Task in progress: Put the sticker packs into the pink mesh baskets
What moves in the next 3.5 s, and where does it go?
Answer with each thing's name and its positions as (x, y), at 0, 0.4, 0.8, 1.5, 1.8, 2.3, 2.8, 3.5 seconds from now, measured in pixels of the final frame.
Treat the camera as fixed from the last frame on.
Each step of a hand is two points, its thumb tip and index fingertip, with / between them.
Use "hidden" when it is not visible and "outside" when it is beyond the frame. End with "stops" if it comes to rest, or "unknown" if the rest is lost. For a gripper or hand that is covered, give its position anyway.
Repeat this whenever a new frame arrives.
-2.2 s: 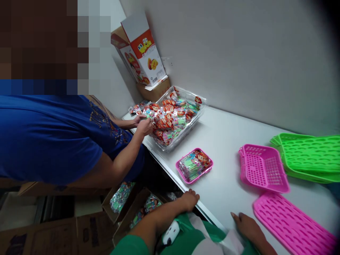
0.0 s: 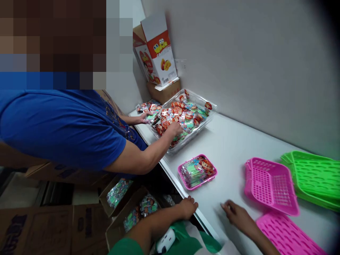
cartoon-girl sticker pack: hidden hidden hidden (208, 171) (278, 228) hidden hidden hidden
left hand: (190, 216)/(194, 209) (180, 220)/(183, 215) unknown
right hand: (222, 203)/(225, 212) (178, 147)/(180, 148) (166, 140)/(166, 137) (241, 163)/(227, 164) (314, 205)/(295, 203) unknown

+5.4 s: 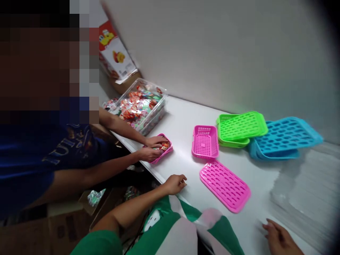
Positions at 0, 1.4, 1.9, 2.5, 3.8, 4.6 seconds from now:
pink perforated lid: (225, 186) (225, 186) (225, 186) (223, 180) (180, 155) (174, 145)
left hand: (186, 185)/(187, 181) (176, 188)/(175, 184) (177, 189)/(176, 185) (181, 185)/(179, 185) (162, 161)/(163, 161) (169, 181)/(168, 182)
right hand: (260, 221)/(259, 217) (198, 198)/(197, 201) (213, 190)/(223, 173) (215, 184)/(219, 177) (184, 158)/(185, 157) (177, 147)/(177, 147)

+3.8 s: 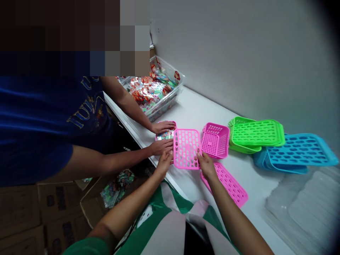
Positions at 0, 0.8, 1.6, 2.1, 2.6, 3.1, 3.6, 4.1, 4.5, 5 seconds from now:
pink perforated lid: (187, 149) (180, 136) (171, 134) (169, 137) stops
left hand: (173, 152)/(173, 151) (175, 173)/(174, 173) (176, 171)/(173, 172) (176, 172)/(174, 173) (180, 174)/(178, 175) (180, 174)/(178, 175) (183, 176)/(181, 177) (181, 181)/(181, 179) (175, 188)/(177, 176) (174, 190)/(178, 178)
right hand: (196, 152)/(195, 151) (187, 139)/(186, 139) (180, 134)/(178, 138) (186, 145)/(185, 145) (190, 164)/(188, 165) (189, 167)/(187, 168) (190, 172)/(188, 173) (189, 177)/(189, 180) stops

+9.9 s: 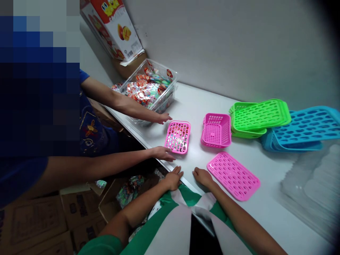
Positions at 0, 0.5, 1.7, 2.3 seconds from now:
pink perforated lid: (177, 137) (177, 137) (177, 137) (185, 124)
filled pink mesh basket: (177, 139) (177, 139) (177, 139) (185, 126)
left hand: (181, 185)/(183, 172) (181, 185)/(184, 172) (184, 154)/(183, 150) (179, 125)/(177, 127)
right hand: (194, 171)/(195, 173) (194, 171)/(195, 174) (229, 154)/(227, 155) (188, 131)/(190, 133)

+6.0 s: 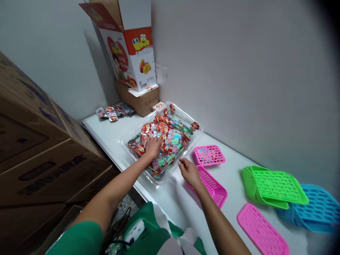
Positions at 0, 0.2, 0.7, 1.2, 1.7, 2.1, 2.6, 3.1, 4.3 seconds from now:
bunch of cartoon-girl sticker packs: hidden hidden (168, 140) (148, 141) (152, 139) (152, 136) (150, 132) (151, 135) (157, 140)
cartoon-girl sticker pack: hidden hidden hidden hidden hidden (180, 125) (165, 136) (175, 135) (163, 137)
left hand: (160, 146)/(161, 141) (158, 146)/(159, 144) (164, 142)/(163, 142) (151, 141)/(152, 142) (156, 139)/(157, 139) (155, 136)/(156, 136) (153, 133)/(154, 134) (156, 136)/(156, 137) (161, 141)/(162, 144)
right hand: (180, 162)/(178, 159) (175, 149)/(175, 143) (172, 145)/(173, 146) (174, 137)/(174, 135) (175, 133)/(176, 133) (186, 125)/(190, 131) (168, 135)/(170, 140) (178, 130)/(180, 139) (157, 151)/(155, 148)

